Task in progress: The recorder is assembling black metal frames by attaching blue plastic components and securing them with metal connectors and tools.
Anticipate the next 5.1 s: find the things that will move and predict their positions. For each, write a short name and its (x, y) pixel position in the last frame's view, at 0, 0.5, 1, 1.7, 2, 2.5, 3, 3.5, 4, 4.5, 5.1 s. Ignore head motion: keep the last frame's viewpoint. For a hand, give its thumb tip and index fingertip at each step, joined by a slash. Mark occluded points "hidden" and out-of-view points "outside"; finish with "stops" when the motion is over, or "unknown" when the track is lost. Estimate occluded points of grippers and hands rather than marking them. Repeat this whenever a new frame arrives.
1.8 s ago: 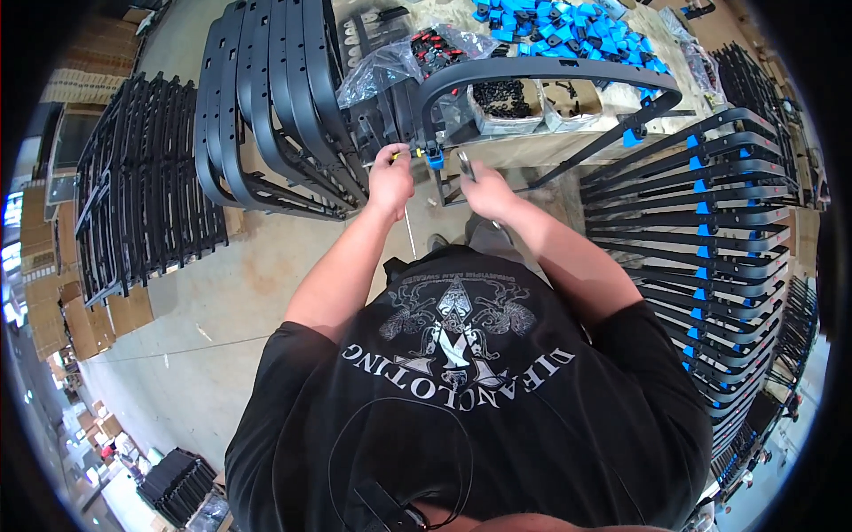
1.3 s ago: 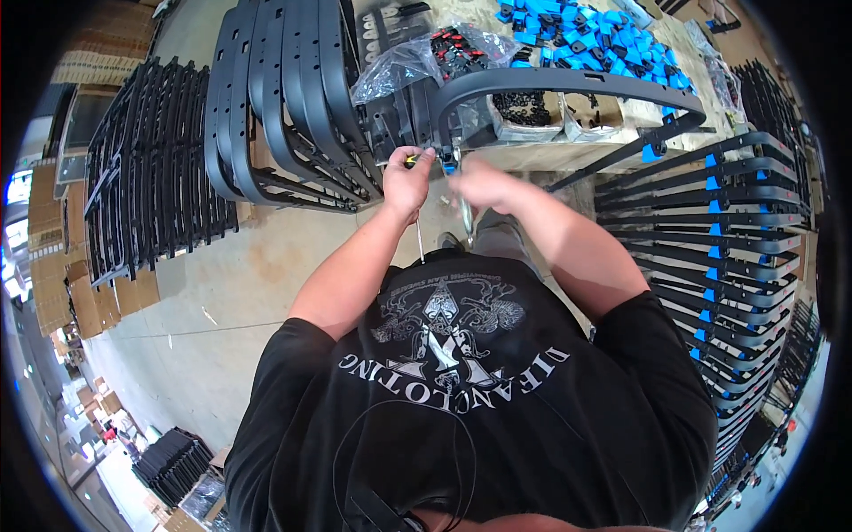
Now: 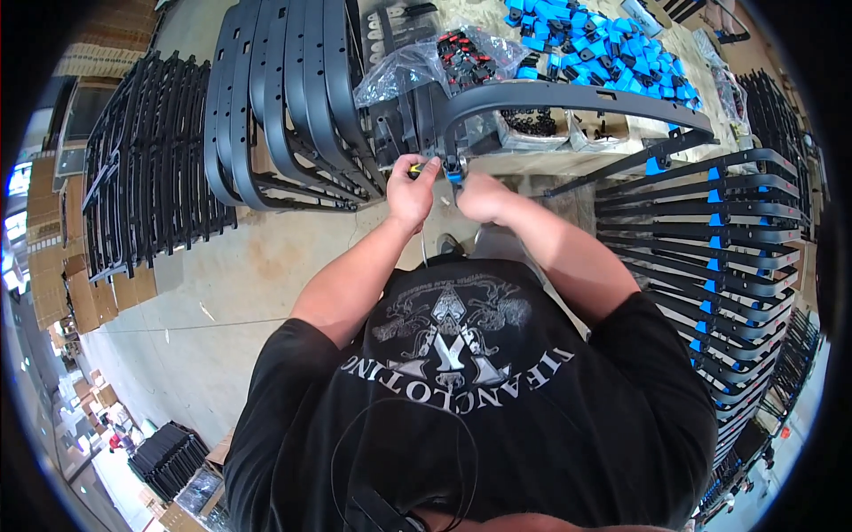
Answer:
yellow and black T-handle hex key: (415, 173) (417, 171) (412, 172) (413, 171) (414, 170) (416, 169) (413, 172) (412, 168) (521, 180) (651, 186) (677, 166)
silver ratchet wrench: (459, 197) (465, 213) (471, 221) (467, 219) (463, 198) (467, 202) (466, 200) (505, 197) (553, 216) (614, 159) (638, 197)
left hand: (436, 163)/(429, 167) (437, 160)/(431, 163) (425, 159)/(423, 164) (428, 159)/(425, 163) (426, 158)/(425, 162) (429, 159)/(429, 160) (439, 188)/(434, 190) (443, 170)/(429, 174) (520, 197)/(516, 192) (624, 170)/(618, 171) (654, 177)/(648, 171)
right hand: (457, 192)/(464, 191) (454, 200)/(456, 205) (462, 197)/(469, 202) (459, 200)/(464, 204) (465, 196)/(476, 191) (459, 209)/(472, 191) (453, 225)/(476, 201) (495, 202)/(495, 193) (539, 200)/(533, 191) (646, 187)/(639, 165) (673, 156)/(667, 160)

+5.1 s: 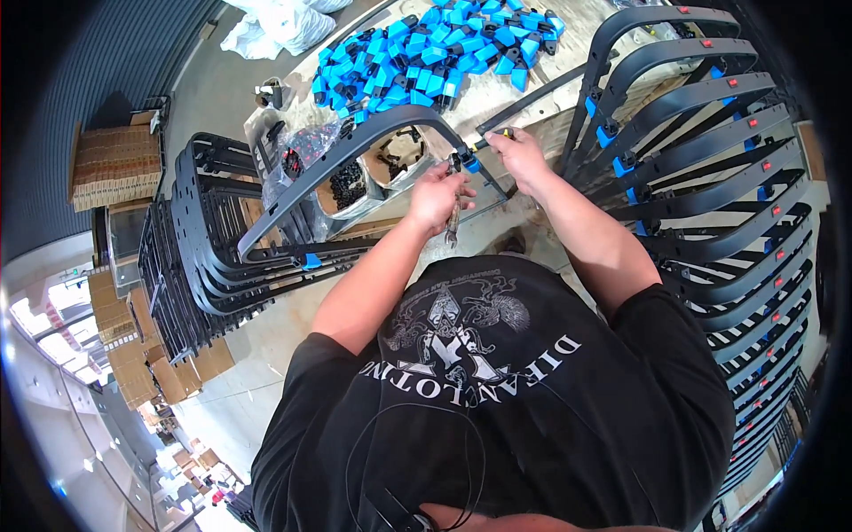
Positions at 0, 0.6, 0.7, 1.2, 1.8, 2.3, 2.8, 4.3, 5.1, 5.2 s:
yellow and black T-handle hex key: (506, 137) (504, 155) (505, 153) (495, 152) (500, 139) (491, 137) (494, 136) (491, 137) (503, 144) (504, 140)
silver ratchet wrench: (454, 207) (473, 205) (475, 198) (477, 206) (465, 189) (475, 201) (474, 198) (462, 185) (479, 198) (482, 203)
left hand: (463, 176)/(466, 169) (473, 182)/(474, 180) (473, 189)/(471, 187) (481, 191)/(484, 192) (474, 169)/(478, 178) (481, 192)/(480, 193) (474, 181)/(472, 184) (478, 184)/(473, 192) (491, 194)/(468, 183) (489, 189)/(474, 183)
right hand: (487, 133)/(491, 140) (492, 128)/(500, 146) (491, 134)/(500, 158) (485, 132)/(495, 159) (479, 146)/(505, 140) (470, 145)/(497, 140) (477, 145)/(496, 143) (476, 147)/(502, 142) (490, 198)/(511, 203) (501, 192)/(508, 194)

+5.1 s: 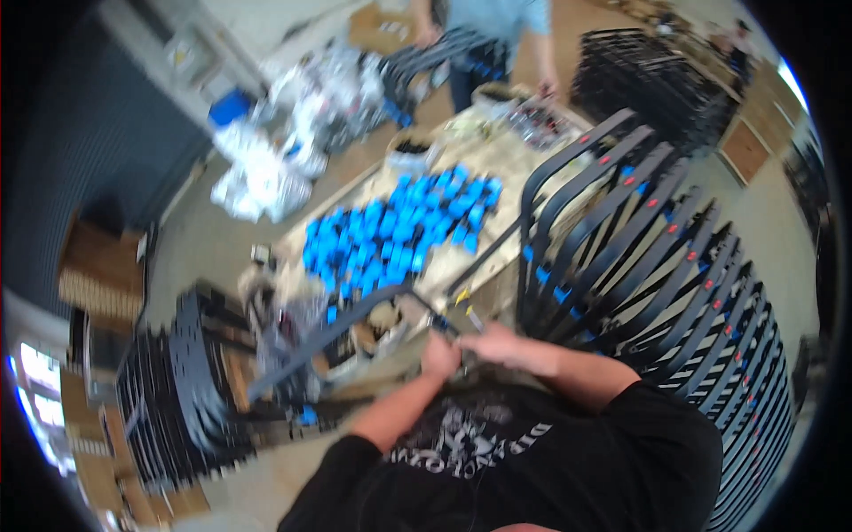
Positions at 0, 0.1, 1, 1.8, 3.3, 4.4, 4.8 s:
yellow and black T-handle hex key: (463, 299) (462, 296) (495, 296) (352, 353) (339, 347) stops
silver ratchet wrench: (450, 348) (454, 352) (341, 356) hidden hidden hidden hidden
left hand: (460, 343)/(439, 337) (457, 338)/(444, 337) (346, 361)/(338, 356) (333, 423)/(327, 419) (325, 416)/(325, 427) (330, 420)/(325, 416) (329, 408)/(307, 403)
right hand: (459, 344)/(477, 346) (467, 338)/(474, 339) (469, 305)/(494, 293) (375, 376)/(382, 378) (444, 328)/(455, 335) (434, 326)/(445, 329) (451, 328)/(465, 331)

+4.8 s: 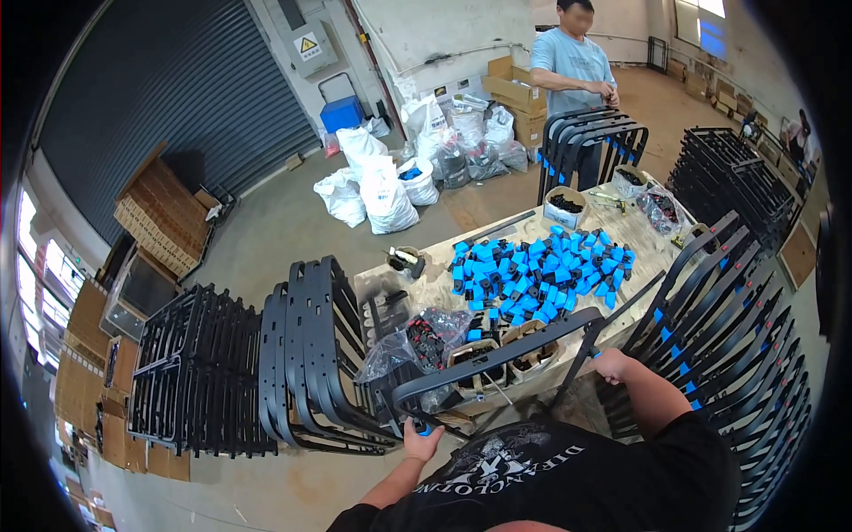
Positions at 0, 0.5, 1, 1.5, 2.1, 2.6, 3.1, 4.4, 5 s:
black metal frame with blue fittings: (503, 355) (506, 359) (502, 372) (498, 366) (480, 365) stops
red and black plastic clip: hidden hidden hidden hidden hidden hidden (427, 340) (480, 359) (482, 356)
clear plastic bag of red and black clips: (419, 343) (419, 343) (419, 343) (419, 343) (419, 339) (425, 334) (429, 327) (425, 335) (421, 340)
left hand: (435, 427)/(408, 417) (436, 419)/(430, 414) (432, 425)/(422, 425) (433, 424)/(423, 415) (397, 433)/(392, 433) (431, 356)/(431, 346) (430, 346)/(431, 336) (477, 377)/(478, 353) (429, 388)/(416, 381)
right hand: (589, 368)/(600, 373) (592, 373)/(602, 376) (579, 369)/(579, 356) (593, 350)/(596, 334) (463, 317)/(466, 311) (470, 319)/(473, 314) (468, 318)/(473, 314) (469, 312)/(473, 308) (483, 307)/(492, 306)

